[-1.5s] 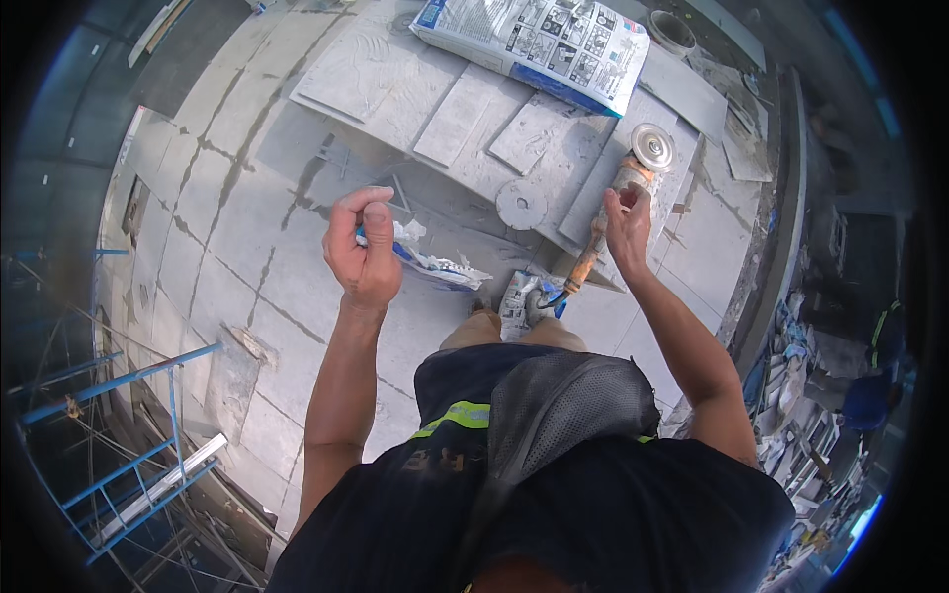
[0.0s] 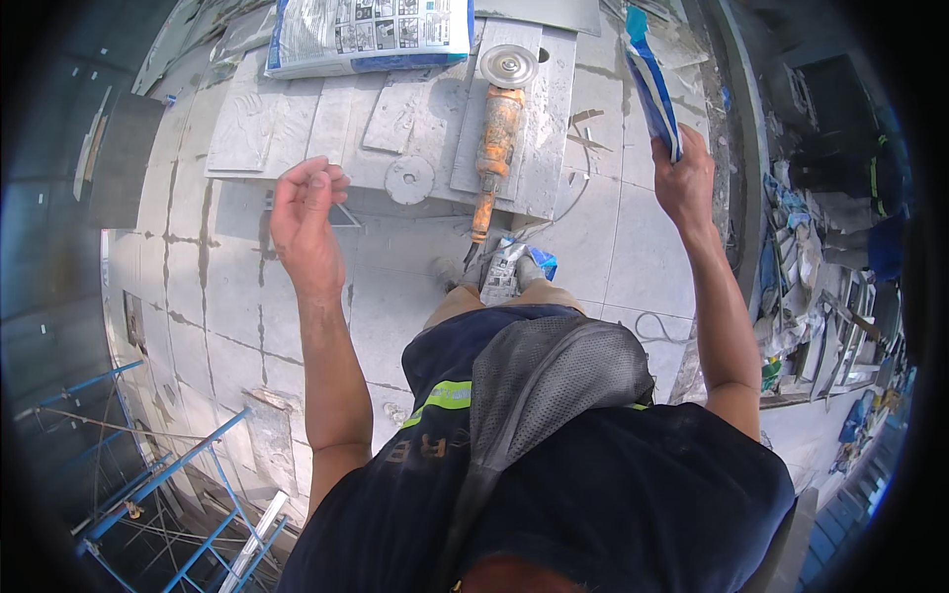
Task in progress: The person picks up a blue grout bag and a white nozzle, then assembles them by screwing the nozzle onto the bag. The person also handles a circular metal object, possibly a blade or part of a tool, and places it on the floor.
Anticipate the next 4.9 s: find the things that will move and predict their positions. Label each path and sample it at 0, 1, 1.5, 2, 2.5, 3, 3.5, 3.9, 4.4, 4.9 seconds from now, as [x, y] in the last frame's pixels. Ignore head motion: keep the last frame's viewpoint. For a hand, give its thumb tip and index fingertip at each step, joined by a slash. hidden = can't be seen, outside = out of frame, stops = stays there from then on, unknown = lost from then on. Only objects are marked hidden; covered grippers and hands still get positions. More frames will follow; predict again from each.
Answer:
torn blue mortar bag piece: [652, 89] [656, 360] [678, 356] hidden hidden hidden [643, 8] outside outside outside
white and blue power plug with cable: hidden hidden hidden [521, 58] [521, 58] [515, 77] [524, 62] [553, 10] outside outside
white power socket connector with cable: hidden hidden hidden [512, 47] [512, 47] [512, 47] [520, 46] outside outside outside
left hand: [314, 175]/[321, 158] [528, 281]/[526, 263] [622, 230]/[618, 217] [656, 152]/[649, 142] [610, 63]/[600, 64] [540, 93]/[530, 103] [527, 64]/[524, 75] [564, 18]/[561, 26] outside/[572, 7] outside
right hand: [661, 137]/[663, 130] [671, 349]/[677, 354] [687, 338]/[666, 355] [692, 309]/[686, 324] [734, 179]/[735, 194] [713, 96]/[719, 104] [634, 9]/[637, 10] outside outside outside

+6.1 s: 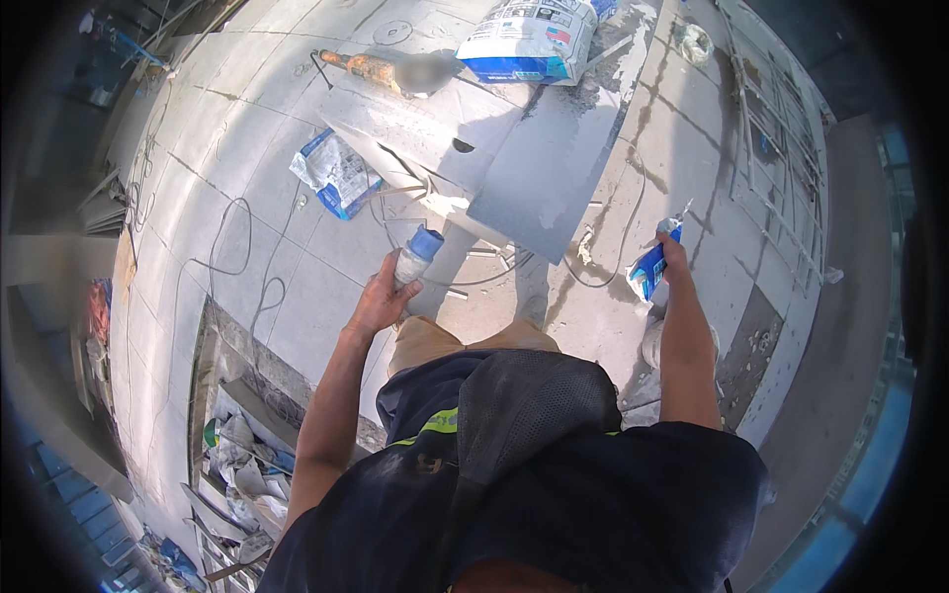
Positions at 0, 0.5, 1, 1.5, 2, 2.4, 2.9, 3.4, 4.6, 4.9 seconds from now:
torn blue mortar bag piece: [654, 261] [630, 262] [505, 159] [450, 140] [427, 166] [397, 207] [382, 222] [385, 194] [414, 197] [419, 192]
orange angle grinder: [374, 71] [374, 71] [374, 71] [376, 80] [376, 90] [377, 111] [370, 135] [375, 153] stops
segmented metal cutting disc: [423, 71] [423, 71] [423, 71] [418, 77] [407, 102] [391, 127] hidden hidden hidden hidden
white and blue power plug with cable: [417, 255] [438, 226] hidden hidden hidden hidden hidden hidden hidden hidden
small metal lock nut: hidden hidden [424, 82] [433, 91] [416, 116] hidden hidden hidden hidden hidden
left hand: [420, 286]/[403, 253] [428, 244]/[437, 223] [341, 175]/[344, 154] [401, 99]/[439, 81] [386, 120]/[436, 122] [382, 138]/[431, 127] [375, 160]/[424, 152] [392, 167]/[426, 167] stops
right hand: [653, 228]/[650, 237] [639, 219]/[634, 230] [495, 129]/[527, 142] [455, 112]/[475, 119] [436, 144]/[452, 148] [434, 202]/[430, 200] [411, 229]/[413, 223] [423, 217]/[430, 191] [410, 184]/[427, 220] [407, 179]/[426, 212]

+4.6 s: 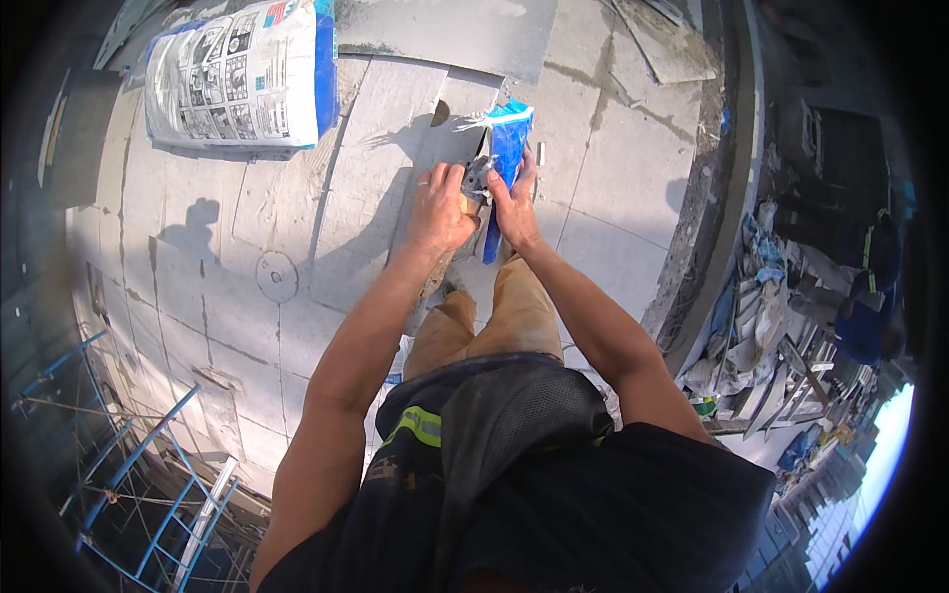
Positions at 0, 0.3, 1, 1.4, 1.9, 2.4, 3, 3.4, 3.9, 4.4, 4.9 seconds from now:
torn blue mortar bag piece: [504, 160] [497, 155] [519, 176] [487, 216] [490, 214] [486, 207] [493, 211] [494, 213] [490, 221] [488, 215] [481, 219]
orange angle grinder: [458, 219] [460, 219] [464, 213] [461, 215] [468, 213] [467, 207] [474, 207] [477, 205] [471, 213] stops
left hand: [460, 210]/[459, 166] [463, 211]/[461, 166] [459, 209]/[459, 166] [452, 193]/[459, 164] [454, 191]/[462, 161] [449, 195]/[459, 159] [452, 199]/[464, 163] [454, 204]/[466, 162] stops
right hand: [499, 160]/[521, 147] [487, 170]/[515, 147] [551, 159]/[538, 163] [520, 139]/[479, 151] [507, 143]/[490, 149] [507, 147]/[497, 152] [499, 147]/[489, 151] [533, 134]/[506, 139] [520, 126]/[502, 138] [498, 152]/[503, 147] [493, 168]/[508, 148]

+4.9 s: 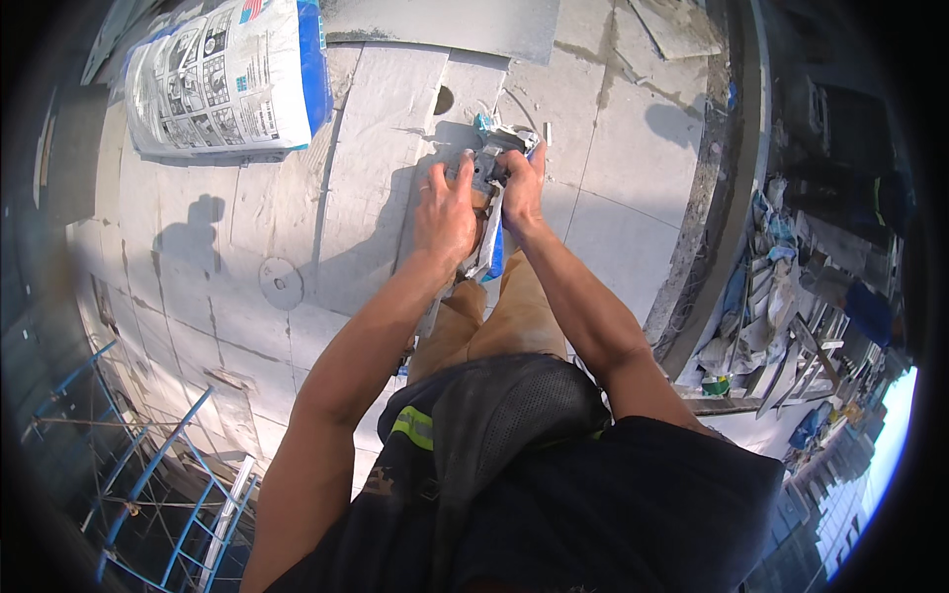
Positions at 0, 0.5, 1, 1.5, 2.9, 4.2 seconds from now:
torn blue mortar bag piece: [492, 212] [487, 218] [563, 219] [600, 228] [588, 276] [572, 273]
orange angle grinder: [476, 205] [471, 209] [535, 212] [576, 272] [565, 298] [572, 317]
left hand: [458, 201]/[465, 156] [455, 210]/[458, 156] [539, 214]/[533, 152] [581, 240]/[576, 213] [571, 286]/[559, 268] [572, 294]/[562, 272]
right hand: [503, 157]/[517, 134] [495, 157]/[513, 136] [577, 158]/[603, 125] [593, 225]/[614, 199] [598, 262]/[606, 251] [575, 255]/[586, 258]

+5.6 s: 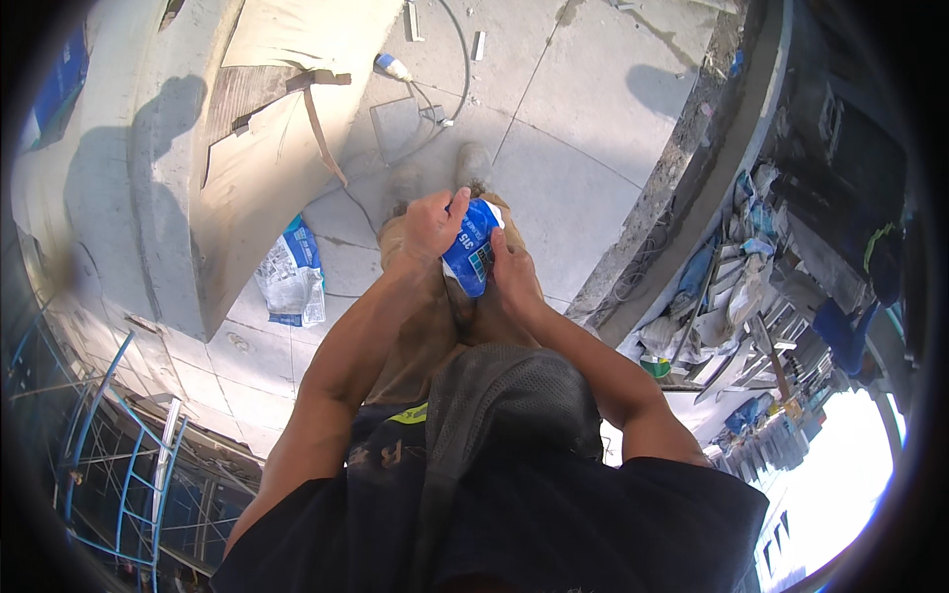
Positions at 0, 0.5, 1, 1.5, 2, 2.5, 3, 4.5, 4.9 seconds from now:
torn blue mortar bag piece: [470, 246] [459, 242] [454, 241] [455, 234] [451, 231] [474, 217] [655, 80] hidden hidden
orange angle grinder: [461, 301] [458, 292] [460, 288] [461, 283] [461, 279] [463, 261] [469, 268] [459, 291] [460, 287]
segmented metal cutting disc: hidden hidden hidden hidden hidden hidden [488, 219] [469, 240] [468, 235]
small metal lock nut: hidden hidden hidden hidden hidden hidden [493, 218] [478, 235] [483, 236]
left hand: [467, 191]/[447, 213] [455, 189]/[435, 212] [453, 192]/[431, 210] [442, 188]/[431, 205] [432, 188]/[425, 204] [452, 179]/[447, 195] [453, 215]/[465, 207] [474, 272]/[456, 225] [471, 271]/[455, 221]
right hand: [495, 230]/[492, 253] [463, 202]/[476, 216] [458, 196]/[467, 211] [452, 189]/[462, 203] [445, 189]/[458, 204] [480, 178]/[490, 198] [708, 95]/[686, 81] [484, 233]/[485, 222] [480, 242]/[482, 227]

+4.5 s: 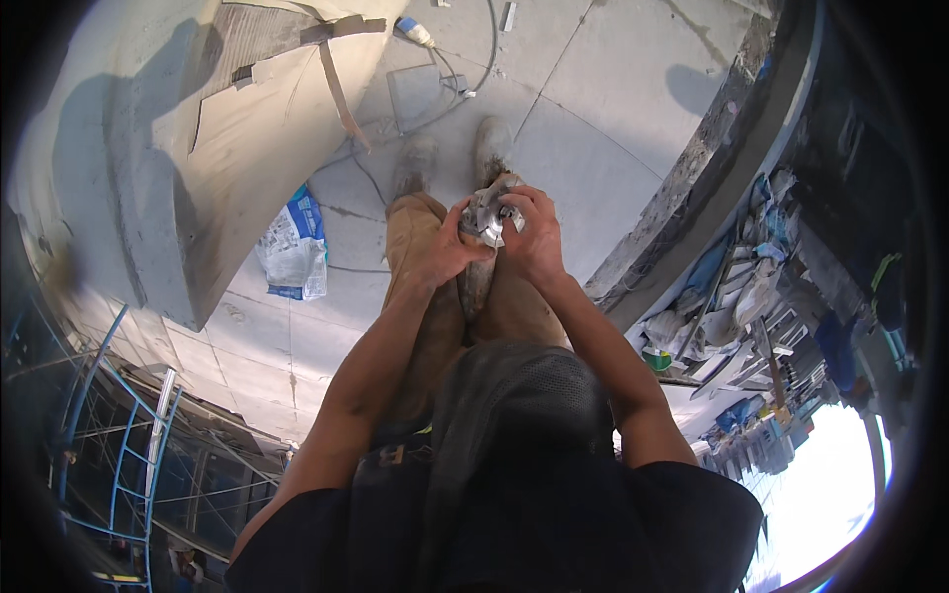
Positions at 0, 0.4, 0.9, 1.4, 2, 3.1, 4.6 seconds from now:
segmented metal cutting disc: [491, 216] [488, 210] [499, 210] [506, 203] [557, 205] [575, 199] [510, 211]
small metal lock nut: [503, 212] [507, 213] [521, 199] [512, 207] [501, 216] hidden [457, 196]
left hand: [494, 252]/[476, 198] [490, 250]/[475, 194] [493, 250]/[476, 193] [491, 251]/[476, 196] [503, 230]/[508, 204] [493, 235]/[506, 210] [449, 196]/[456, 194]
right hand: [509, 211]/[511, 199] [504, 219]/[506, 203] [533, 205]/[528, 194] [507, 188]/[496, 190] [568, 212]/[565, 212] [591, 209]/[583, 200] [526, 215]/[517, 214]

